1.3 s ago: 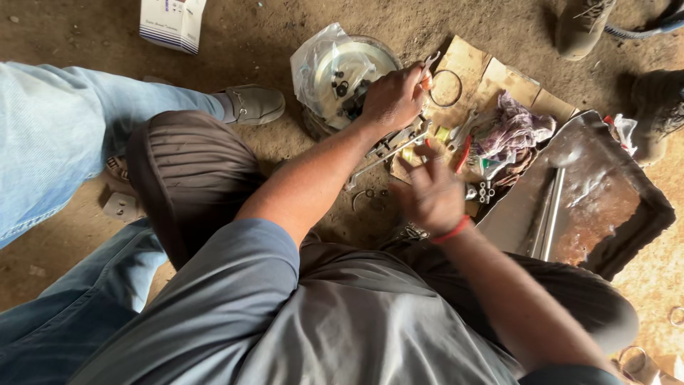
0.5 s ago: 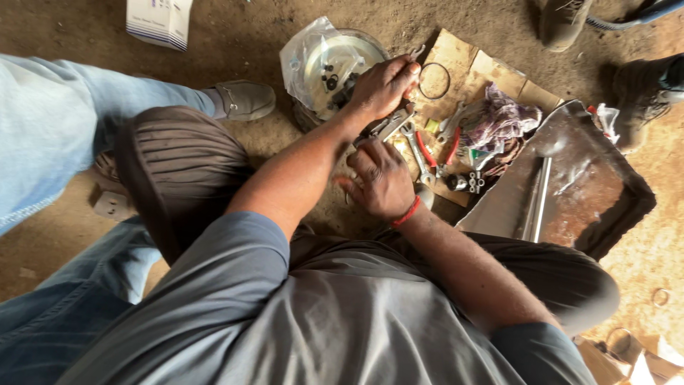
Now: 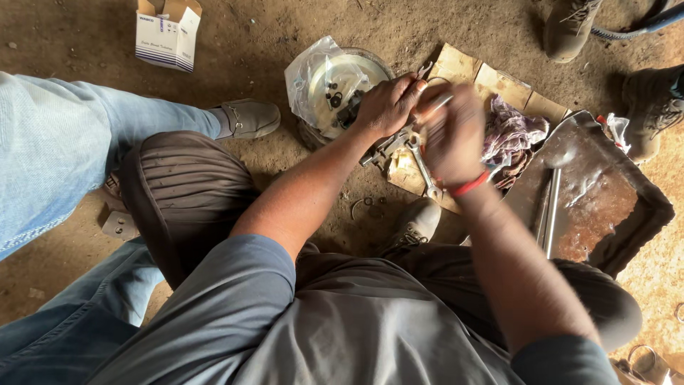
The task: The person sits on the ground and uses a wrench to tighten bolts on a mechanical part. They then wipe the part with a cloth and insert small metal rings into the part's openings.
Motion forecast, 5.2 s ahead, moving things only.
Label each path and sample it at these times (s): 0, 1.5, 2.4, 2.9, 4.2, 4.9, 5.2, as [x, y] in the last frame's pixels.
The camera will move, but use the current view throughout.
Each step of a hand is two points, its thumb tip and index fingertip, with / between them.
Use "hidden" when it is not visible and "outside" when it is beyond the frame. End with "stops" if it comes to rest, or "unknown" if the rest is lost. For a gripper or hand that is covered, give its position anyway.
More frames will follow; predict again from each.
long steel ring wrench: [430, 110] [416, 159] [388, 184] [388, 176] [417, 162] [457, 86] [461, 70]
black metal valve assembly: [387, 137] [388, 130] [379, 141] [382, 131] [389, 134] [394, 117] [388, 121]
left hand: [420, 84]/[415, 78] [413, 78]/[412, 79] [422, 71]/[430, 74] [413, 66]/[423, 66] [402, 87]/[399, 72] [416, 121]/[403, 86] [406, 120]/[409, 98]
right hand: [424, 104]/[424, 101] [401, 181]/[401, 177] [361, 225]/[363, 231] [356, 218]/[363, 205] [397, 181]/[389, 179] outside/[497, 20] outside/[494, 3]

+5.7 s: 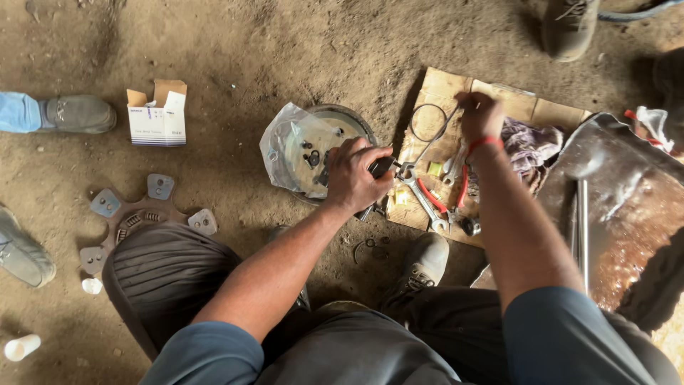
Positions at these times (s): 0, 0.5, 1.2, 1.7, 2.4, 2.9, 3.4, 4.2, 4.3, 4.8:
long steel ring wrench: [436, 135] [405, 195] [393, 159] [422, 131] [427, 150] [410, 200] [390, 209] [416, 222] [412, 230] [420, 143]
black metal valve assembly: [371, 173] [373, 178] [369, 179] [363, 175] [375, 183] [377, 188] stops
left hand: [391, 170]/[387, 152] [387, 171]/[384, 154] [389, 172]/[385, 153] [380, 172]/[379, 154] [387, 227]/[382, 156] [390, 217]/[386, 162] [395, 208]/[381, 164] [391, 222]/[385, 170] stops
right hand: [464, 96]/[458, 98] [404, 218]/[399, 229] [407, 150]/[400, 146] [436, 92]/[433, 93] [440, 138]/[439, 127] [405, 212]/[397, 224] [405, 248]/[403, 236] [413, 258]/[402, 278] [404, 274]/[399, 292] [449, 97]/[452, 88]

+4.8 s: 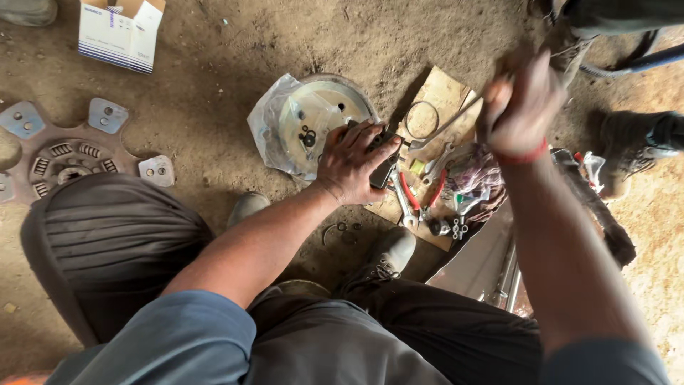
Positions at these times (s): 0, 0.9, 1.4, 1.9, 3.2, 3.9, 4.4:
long steel ring wrench: [454, 118] [441, 146] [421, 170] [446, 133] [460, 93] [418, 176] [424, 151]
left hand: [385, 192]/[397, 138] [389, 195]/[397, 142] [390, 194]/[398, 144] [388, 195]/[393, 144] [397, 191]/[401, 137] [403, 187]/[401, 139] [396, 188]/[401, 138]
right hand: [504, 79]/[502, 71] [473, 129]/[467, 128] [419, 174]/[413, 180] [487, 101]/[477, 106] [507, 12]/[498, 20] [419, 209]/[421, 199] [431, 142]/[432, 147]

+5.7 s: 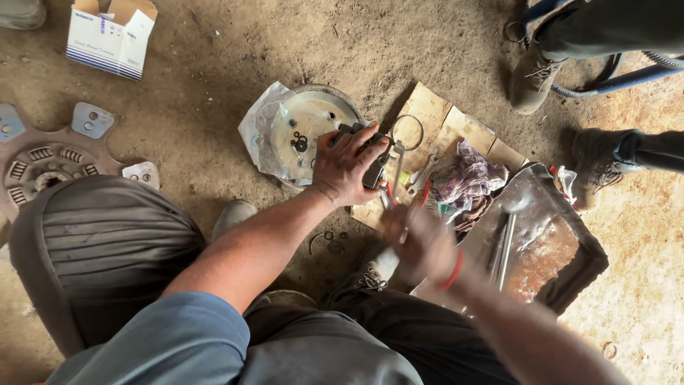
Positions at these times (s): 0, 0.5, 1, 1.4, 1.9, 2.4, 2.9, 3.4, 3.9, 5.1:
long steel ring wrench: [398, 182] [398, 156] [418, 151] [408, 145] [417, 169] [407, 157] [441, 112] [399, 178] [425, 104] [401, 189]
right hand: [394, 214]/[395, 210] [404, 152]/[399, 152] [455, 148]/[455, 147] [414, 127]/[414, 127] [420, 172]/[413, 164] [402, 164]/[401, 161] [444, 145]/[428, 131] [392, 221]/[389, 214] [452, 96]/[445, 66] [386, 245]/[395, 212]

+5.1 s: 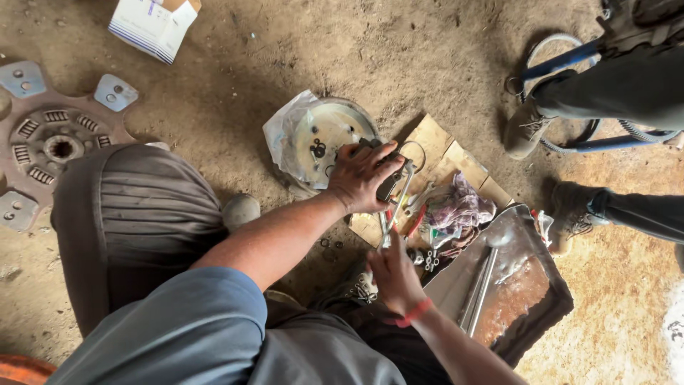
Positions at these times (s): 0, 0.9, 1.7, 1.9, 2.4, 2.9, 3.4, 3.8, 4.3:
long steel ring wrench: [398, 207] [440, 148] [401, 198] [401, 199] [399, 215] [404, 205] [403, 206] [421, 218] [393, 133]
left hand: [386, 210]/[398, 160] [380, 209]/[398, 161] [386, 215]/[399, 167] [388, 214]/[401, 166] [386, 218]/[402, 167] [386, 216]/[404, 165] [388, 217]/[402, 163] [377, 213]/[399, 174] [370, 207]/[391, 173]
right hand: [378, 257]/[389, 228] [489, 111]/[479, 115] [381, 227]/[399, 203] [379, 238]/[398, 210] [380, 244]/[388, 232] [407, 228]/[394, 231] [409, 222]/[397, 224] [409, 221]/[402, 214] [392, 142]/[387, 145]

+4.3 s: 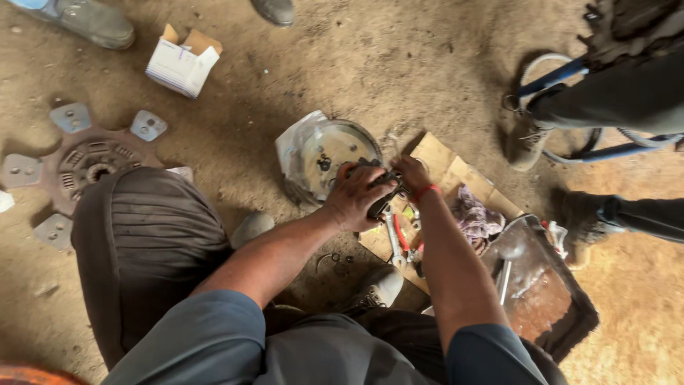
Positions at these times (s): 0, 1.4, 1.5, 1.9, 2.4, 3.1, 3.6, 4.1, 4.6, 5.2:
long steel ring wrench: [395, 155] [420, 192] [438, 194] [505, 263] [389, 239] [399, 228] [384, 229] [423, 255] [429, 229] [491, 262]
black metal valve assembly: [378, 190] [375, 176] [376, 173] [384, 182] [394, 186] [390, 183] [383, 180] [398, 191] [402, 184] [402, 184]
purple and white checked rag: [477, 217] [477, 217] [477, 217] [477, 217] [477, 217] [477, 217] [477, 217] [477, 217] [477, 217] [546, 228]
clear plastic bag: [305, 150] [353, 125] [356, 122] [385, 133] stops
left hand: [377, 221]/[392, 186] [381, 202]/[368, 150] [381, 198]/[368, 153] [374, 187]/[375, 150] [408, 201]/[422, 164] [400, 207]/[413, 157] [393, 203]/[412, 157] [419, 203]/[415, 156] [431, 214]/[429, 171] [433, 260]/[443, 217]
right hand: [396, 163]/[391, 166] [413, 202]/[414, 207] [434, 209]/[437, 211] [473, 237]/[480, 235] [401, 250]/[403, 246] [404, 241]/[407, 242] [388, 240]/[391, 244] [407, 262]/[402, 256] [430, 239]/[433, 227] [656, 247]/[652, 245]

